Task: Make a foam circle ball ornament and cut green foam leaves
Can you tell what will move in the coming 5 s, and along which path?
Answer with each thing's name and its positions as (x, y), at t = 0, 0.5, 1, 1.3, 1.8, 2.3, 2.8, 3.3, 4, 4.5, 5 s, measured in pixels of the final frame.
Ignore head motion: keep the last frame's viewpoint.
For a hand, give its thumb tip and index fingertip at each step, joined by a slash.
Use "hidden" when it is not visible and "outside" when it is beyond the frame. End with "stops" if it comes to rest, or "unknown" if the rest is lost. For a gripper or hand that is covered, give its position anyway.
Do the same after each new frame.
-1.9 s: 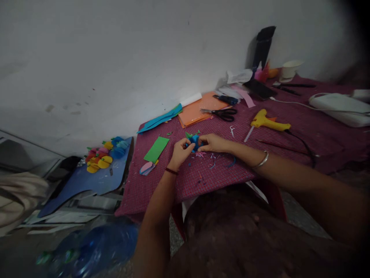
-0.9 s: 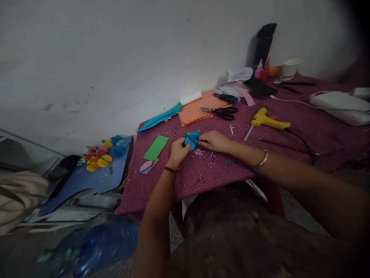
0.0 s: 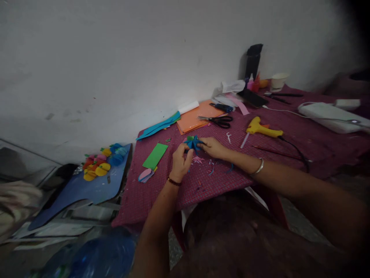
left hand: (195, 150)/(195, 150) (191, 147)/(191, 142) (194, 147)/(191, 150) (186, 143)/(189, 148) (199, 150)/(194, 145) (191, 148)/(190, 151) (191, 149)/(192, 152) (193, 146)/(190, 150) (196, 148)/(195, 152) stops
right hand: (199, 145)/(199, 148) (198, 145)/(202, 149) (198, 146)/(201, 149) (198, 144)/(200, 149) (200, 149)/(200, 149) (197, 151)/(199, 149) (197, 152)/(200, 152) (200, 147)/(203, 148) (200, 148)/(194, 138) (202, 144)/(200, 129) (200, 147)/(198, 144)

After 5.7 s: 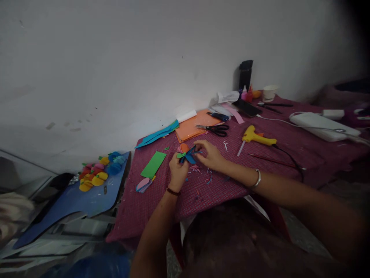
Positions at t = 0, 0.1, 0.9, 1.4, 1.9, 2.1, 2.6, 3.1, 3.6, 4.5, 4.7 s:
left hand: (187, 158)/(187, 154) (187, 158)/(187, 156) (187, 157)/(186, 158) (185, 156)/(184, 157) (187, 155)/(183, 158) (190, 157)/(186, 159) (190, 158)/(184, 159) (190, 157)/(188, 158) (191, 159)/(191, 161) (186, 159)/(189, 157) (185, 158)/(187, 159)
right hand: (197, 154)/(193, 145) (197, 154)/(193, 144) (196, 154)/(193, 153) (196, 154)/(191, 150) (195, 153)/(197, 156) (195, 150)/(199, 153) (194, 157)/(194, 157) (195, 159)/(192, 161) (194, 155)/(194, 157) (196, 155)/(194, 155) (196, 153)/(196, 154)

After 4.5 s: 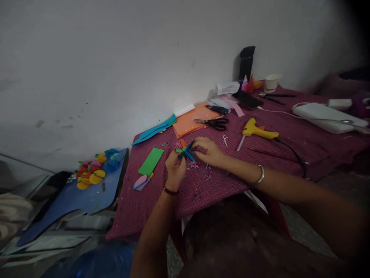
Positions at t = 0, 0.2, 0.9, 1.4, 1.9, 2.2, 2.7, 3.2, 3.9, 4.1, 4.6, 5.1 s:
left hand: (184, 156)/(186, 154) (183, 154)/(184, 156) (189, 155)/(189, 158) (183, 152)/(181, 158) (185, 153)/(182, 158) (187, 154)/(186, 158) (185, 154)/(187, 157) (176, 151)/(183, 154) (180, 150)/(183, 157) (180, 150)/(183, 157) (191, 155)/(188, 156) (192, 160)/(188, 163)

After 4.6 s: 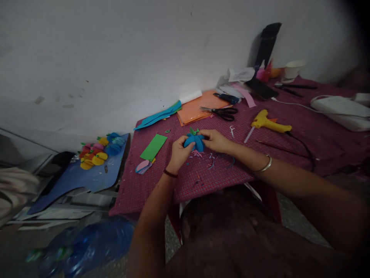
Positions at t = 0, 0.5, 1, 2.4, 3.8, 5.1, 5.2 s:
left hand: (195, 143)/(192, 144) (195, 148)/(192, 151) (193, 145)/(192, 147) (196, 147)/(193, 152) (193, 140)/(192, 145) stops

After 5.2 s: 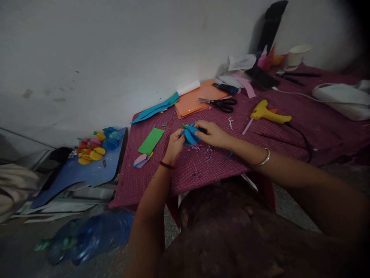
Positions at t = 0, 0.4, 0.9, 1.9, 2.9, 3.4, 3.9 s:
left hand: (189, 131)/(189, 137) (193, 136)/(195, 141) (188, 135)/(186, 125) (196, 135)/(186, 122) (185, 129)/(185, 121) (184, 129)/(183, 125) (185, 130)/(186, 128)
right hand: (195, 134)/(194, 134) (197, 132)/(199, 133) (197, 129)/(202, 127) (194, 131)/(195, 132) (194, 130)/(194, 126) (196, 132)/(196, 129) (192, 139)/(197, 138)

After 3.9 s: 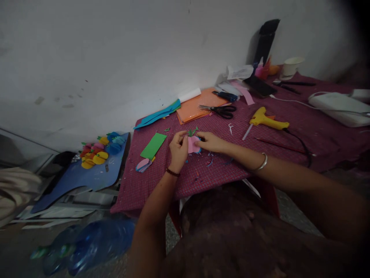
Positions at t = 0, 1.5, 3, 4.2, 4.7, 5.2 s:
blue, pink and orange foam ball ornament with green leaves: (194, 144) (197, 135) stops
left hand: (187, 135)/(188, 134) (192, 138)/(192, 137) (194, 140)/(190, 142) (193, 138)/(186, 129) (195, 142)/(188, 127) (192, 139)/(184, 126)
right hand: (194, 144)/(199, 143) (199, 133)/(204, 135) (196, 139)/(199, 140) (196, 133)/(201, 137) stops

